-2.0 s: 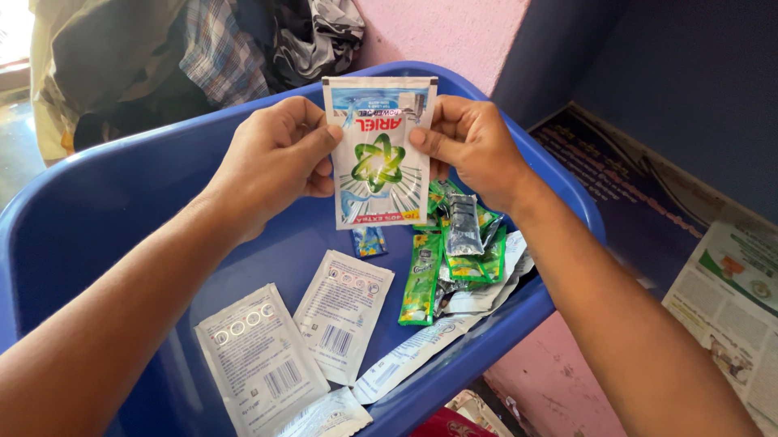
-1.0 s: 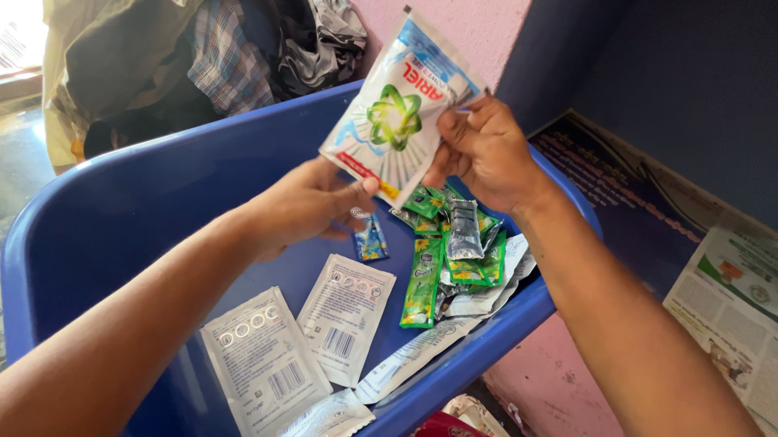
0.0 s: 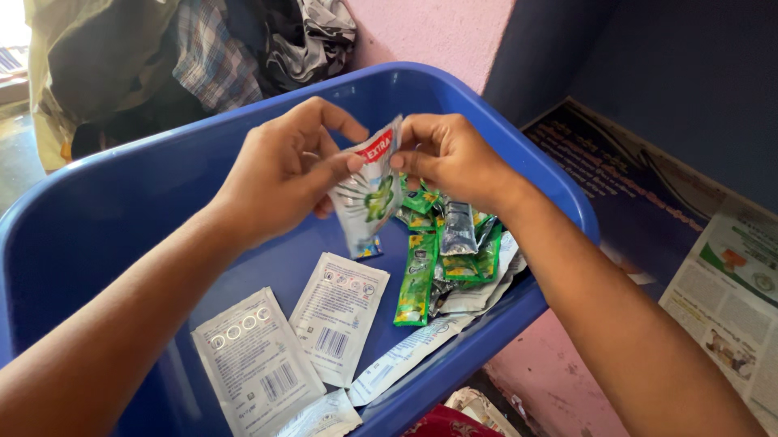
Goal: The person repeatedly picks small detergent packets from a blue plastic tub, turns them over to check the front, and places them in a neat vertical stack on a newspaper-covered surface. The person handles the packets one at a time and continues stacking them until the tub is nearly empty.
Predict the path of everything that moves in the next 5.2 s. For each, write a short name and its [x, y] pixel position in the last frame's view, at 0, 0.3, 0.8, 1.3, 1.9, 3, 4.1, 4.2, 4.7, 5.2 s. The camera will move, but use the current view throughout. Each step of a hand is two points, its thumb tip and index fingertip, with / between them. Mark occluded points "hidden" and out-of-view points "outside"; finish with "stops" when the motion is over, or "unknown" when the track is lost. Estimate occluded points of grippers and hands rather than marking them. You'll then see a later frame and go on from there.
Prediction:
white Ariel detergent sachet: [368, 188] [361, 209] [386, 155] [375, 139] [345, 117] outside outside outside outside outside
left hand: [359, 161]/[355, 143] [355, 149]/[365, 140] [338, 136]/[329, 115] [398, 212]/[359, 132] [325, 126]/[322, 115] outside outside outside outside outside
right hand: [387, 164]/[383, 159] [374, 227]/[366, 146] [396, 147]/[387, 125] [397, 145]/[381, 116] [400, 218]/[385, 160] outside outside outside outside outside

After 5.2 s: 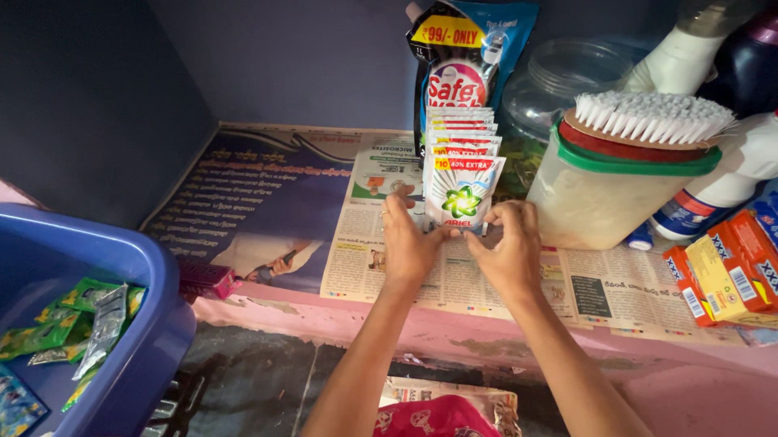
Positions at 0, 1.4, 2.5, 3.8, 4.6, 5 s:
left hand: [456, 231]/[408, 188] [308, 198]/[256, 121] outside/[11, 410] outside outside outside
right hand: [470, 233]/[491, 216] [368, 224]/[378, 222] [35, 391]/[31, 384] outside/[25, 368] [33, 376]/[11, 370] outside

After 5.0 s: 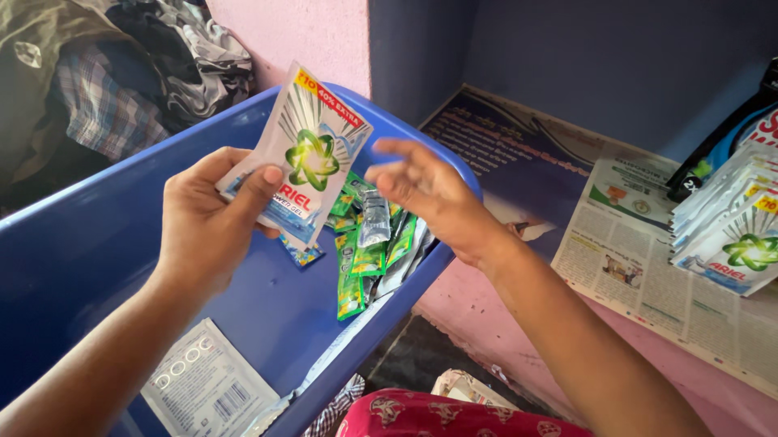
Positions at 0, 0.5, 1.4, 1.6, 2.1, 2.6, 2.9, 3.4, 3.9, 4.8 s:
white Ariel detergent sachet: [301, 158] [344, 181] [362, 173] [354, 180] [351, 181] [320, 196] [344, 201] [340, 175] [318, 167] [367, 171]
left hand: [281, 173]/[286, 171] [322, 214]/[325, 216] [318, 211]/[324, 201] [320, 210]/[323, 213] [316, 207]/[316, 213] [338, 220]/[343, 217] [329, 216]/[323, 203] [335, 227]/[345, 220] [319, 205]/[333, 204] [335, 229]/[345, 180]
right hand: [384, 181]/[375, 150] [380, 201]/[377, 196] [400, 177]/[398, 171] [395, 184]/[390, 176] [389, 183]/[391, 178] [356, 271]/[345, 207] [380, 208]/[368, 206] [384, 198]/[373, 182] [365, 218]/[381, 181] [389, 203]/[380, 183]

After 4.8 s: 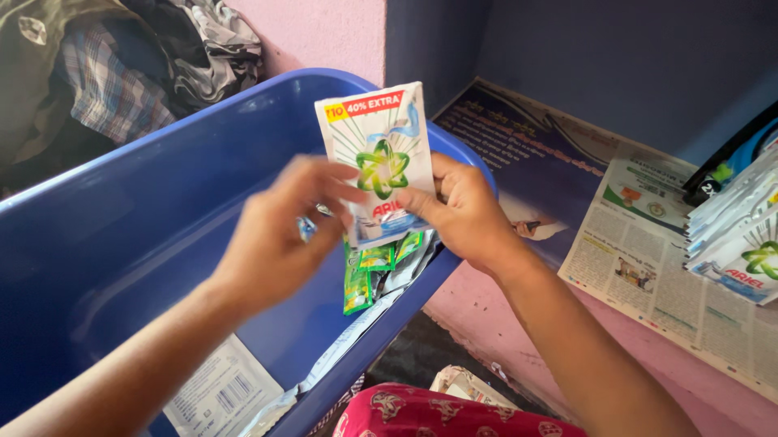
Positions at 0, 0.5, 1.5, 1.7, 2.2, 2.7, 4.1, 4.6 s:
white Ariel detergent sachet: [378, 164] [367, 172] [335, 187] [368, 162] [775, 184] outside [777, 275] outside
left hand: [344, 222]/[355, 173] [357, 232]/[366, 207] [323, 220]/[318, 204] [325, 203]/[329, 181] [724, 229]/[702, 210] [771, 304]/[744, 295] [737, 286]/[721, 267] [734, 283]/[722, 268]
right hand: [398, 197]/[389, 177] [394, 203]/[391, 171] [382, 205]/[384, 189] [423, 190]/[421, 179] outside outside outside [777, 325]/outside

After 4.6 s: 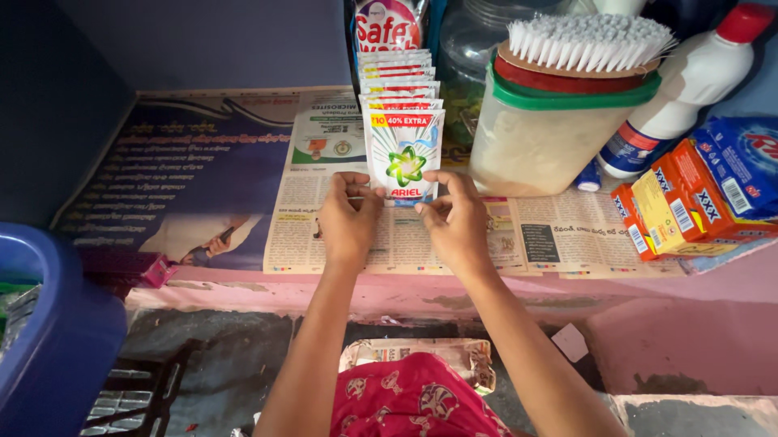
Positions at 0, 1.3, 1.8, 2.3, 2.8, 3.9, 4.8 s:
left hand: [379, 192]/[366, 184] [396, 200]/[363, 170] [392, 180]/[365, 159] [408, 193]/[357, 157] [411, 192]/[352, 154] [216, 141]/[106, 9] outside
right hand: [420, 205]/[429, 176] [414, 216]/[422, 170] [416, 212]/[427, 167] [418, 213]/[428, 172] [426, 207]/[439, 186] [410, 197]/[424, 193] [42, 314]/[58, 308]

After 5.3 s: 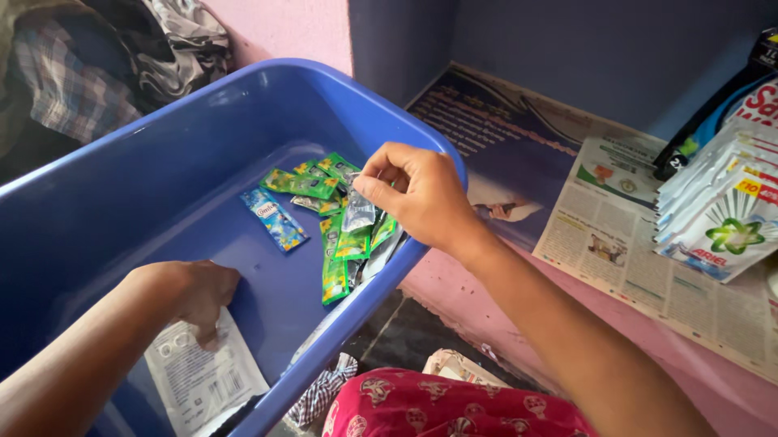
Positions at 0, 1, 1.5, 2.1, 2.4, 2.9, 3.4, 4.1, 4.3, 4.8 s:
white Ariel detergent sachet: [204, 370] [310, 223] [329, 215] [334, 151] [333, 152] [329, 144] [330, 155] [339, 157] [337, 158] [330, 157]
left hand: [207, 349]/[222, 301] [298, 210]/[321, 189] [281, 159]/[283, 167] [331, 223]/[328, 174] [325, 212]/[333, 176] [316, 202]/[329, 182] [350, 246]/[364, 178] [341, 216]/[338, 168] [332, 214]/[332, 176] [324, 209]/[328, 162]
right hand: [358, 177]/[366, 179] [344, 255]/[330, 161] [359, 253]/[329, 198] [375, 185]/[370, 175] [371, 183]/[369, 177] [366, 177]/[381, 167] [350, 224]/[337, 161] [371, 178]/[357, 142] [377, 162]/[356, 144] [350, 211]/[347, 151]

